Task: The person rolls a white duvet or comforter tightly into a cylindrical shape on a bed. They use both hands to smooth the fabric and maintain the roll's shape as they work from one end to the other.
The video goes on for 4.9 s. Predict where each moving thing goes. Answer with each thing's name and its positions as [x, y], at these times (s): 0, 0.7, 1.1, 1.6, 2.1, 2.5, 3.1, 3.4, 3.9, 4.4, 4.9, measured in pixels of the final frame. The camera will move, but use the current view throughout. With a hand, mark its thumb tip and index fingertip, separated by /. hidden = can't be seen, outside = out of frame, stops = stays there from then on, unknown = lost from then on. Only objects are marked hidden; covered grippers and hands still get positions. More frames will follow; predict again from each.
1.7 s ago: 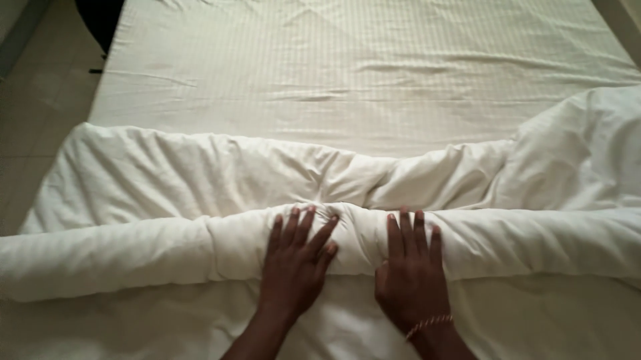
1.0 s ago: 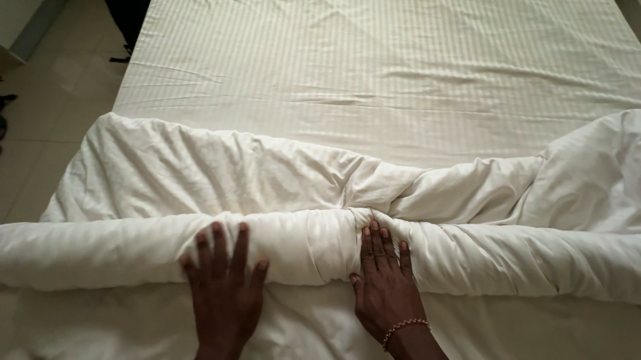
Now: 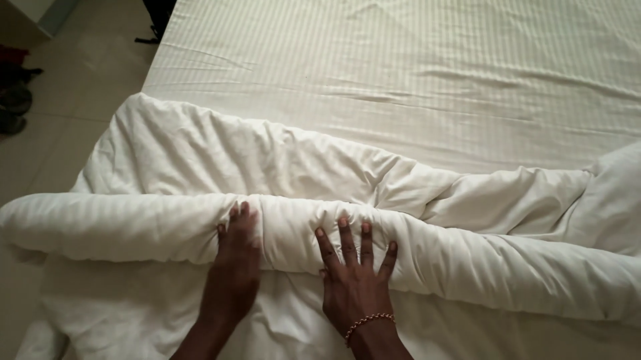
white duvet: [386, 248] [381, 250] [379, 250] [373, 244] [371, 243] [367, 240] [370, 240] [375, 243] [368, 238] [368, 234] [375, 239]
left hand: [270, 239]/[253, 207] [249, 234]/[196, 205] [252, 229]/[205, 200] [252, 227]/[206, 195] [216, 226]/[189, 203] [192, 214]/[126, 205] [180, 203]/[143, 192] [183, 203]/[153, 192] [186, 202]/[155, 191] [158, 206]/[127, 195] [170, 206]/[143, 191]
right hand: [326, 270]/[318, 223] [325, 271]/[318, 225] [301, 281]/[315, 231] [283, 276]/[291, 225] [283, 271]/[296, 223] [281, 270]/[295, 222] [278, 273]/[293, 221] [258, 277]/[280, 218] [229, 276]/[235, 212] [238, 271]/[243, 213] [253, 273]/[245, 227]

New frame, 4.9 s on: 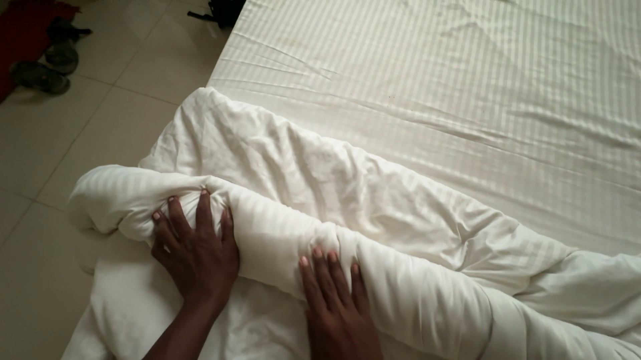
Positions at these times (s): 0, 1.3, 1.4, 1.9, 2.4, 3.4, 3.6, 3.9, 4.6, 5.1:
white duvet: [463, 310] [456, 295] [461, 301] [461, 307] [462, 308] [459, 296] [456, 291] [453, 295] [459, 298] [465, 296]
left hand: [227, 214]/[202, 192] [324, 290]/[336, 236] [326, 288]/[339, 238] [315, 263]/[331, 237] [339, 298]/[358, 245] [366, 279]/[381, 247] [369, 285]/[384, 248] [411, 325]/[442, 282] [420, 309]/[440, 274] [433, 326]/[458, 290]
right hand: [307, 309]/[310, 259] [352, 283]/[351, 241] [348, 283]/[351, 240] [376, 315]/[390, 269] [398, 299]/[392, 259] unknown

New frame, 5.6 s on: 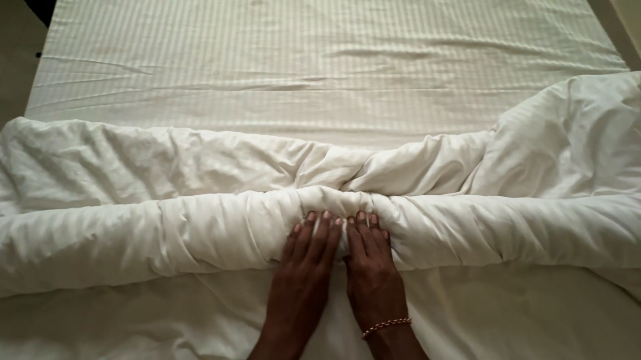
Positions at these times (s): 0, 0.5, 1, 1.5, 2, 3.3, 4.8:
white duvet: [298, 228] [302, 231] [303, 231] [304, 223] [296, 227] [316, 228] [333, 229]
left hand: [325, 259]/[338, 218] [321, 260]/[337, 222] [390, 264]/[396, 218] [389, 289]/[386, 244] [381, 277]/[378, 229] [436, 351]/[440, 306] [448, 243]/[456, 204]
right hand: [355, 252]/[353, 219] [393, 266]/[407, 224] [397, 254]/[399, 216] [423, 257]/[437, 225] [431, 250]/[452, 211] [465, 241]/[488, 212] [490, 244]/[520, 213]

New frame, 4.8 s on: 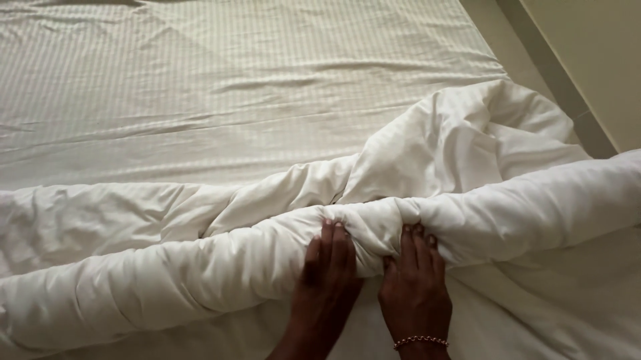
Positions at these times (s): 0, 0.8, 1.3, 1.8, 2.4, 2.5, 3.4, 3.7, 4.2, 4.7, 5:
white duvet: [225, 268] [239, 267] [256, 260] [272, 259] [271, 257] [271, 258] [277, 258] [277, 261] [288, 258] [291, 255] [294, 254]
left hand: [345, 265]/[343, 227] [356, 260]/[374, 216] [390, 265]/[406, 218] [391, 256]/[408, 220] [399, 253]/[408, 212] [399, 252]/[408, 210] [429, 263]/[415, 225] [466, 283]/[432, 229] [464, 242]/[432, 232] [459, 212]/[431, 212] [454, 205]/[431, 215]
right hand: [386, 260]/[407, 227] [431, 243]/[453, 210] [425, 232]/[438, 205] [459, 231]/[472, 207] [474, 227]/[484, 201] [484, 235]/[483, 201] [525, 235]/[507, 200] [513, 226]/[497, 196] [540, 237]/[537, 203] [515, 226]/[520, 195] [502, 227]/[492, 199]

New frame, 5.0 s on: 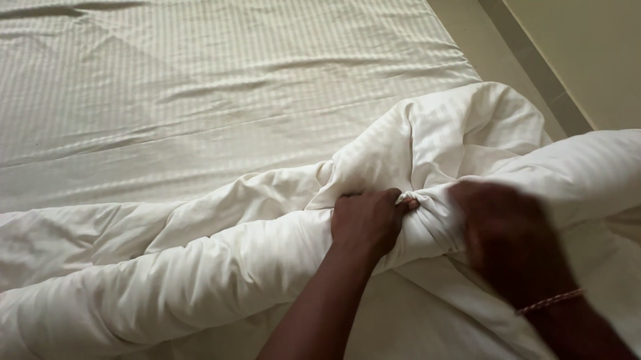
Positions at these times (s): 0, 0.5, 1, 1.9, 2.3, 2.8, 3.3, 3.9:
left hand: [418, 201]/[397, 212] [408, 199]/[374, 201] [354, 205]/[337, 213] [357, 206]/[339, 205] [326, 201]/[308, 223] [323, 273]/[297, 225] [325, 252]/[304, 236] [334, 231]/[324, 227]
right hand: [466, 222]/[455, 194] [421, 247]/[420, 192] [419, 228]/[413, 188] [377, 231]/[365, 201] [378, 231]/[369, 203] [382, 229]/[376, 206] [384, 226]/[377, 203] [349, 282]/[325, 217]

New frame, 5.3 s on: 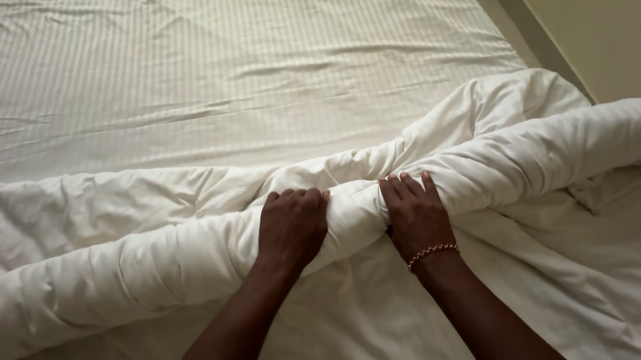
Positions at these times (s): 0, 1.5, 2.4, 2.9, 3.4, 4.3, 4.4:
white duvet: [285, 240] [275, 235] [273, 237] [275, 240] [271, 242] [267, 233] [265, 233]
left hand: [325, 190]/[316, 206] [352, 217]/[342, 200] [339, 230]/[310, 198] [313, 193]/[285, 211] [316, 208]/[298, 208] [309, 228]/[303, 213] [310, 233]/[300, 213]
right hand: [391, 212]/[384, 179] [364, 225]/[349, 190] [357, 214]/[352, 191] [356, 213]/[352, 195] [358, 213]/[354, 194] [316, 230]/[306, 199] [316, 227]/[307, 201]

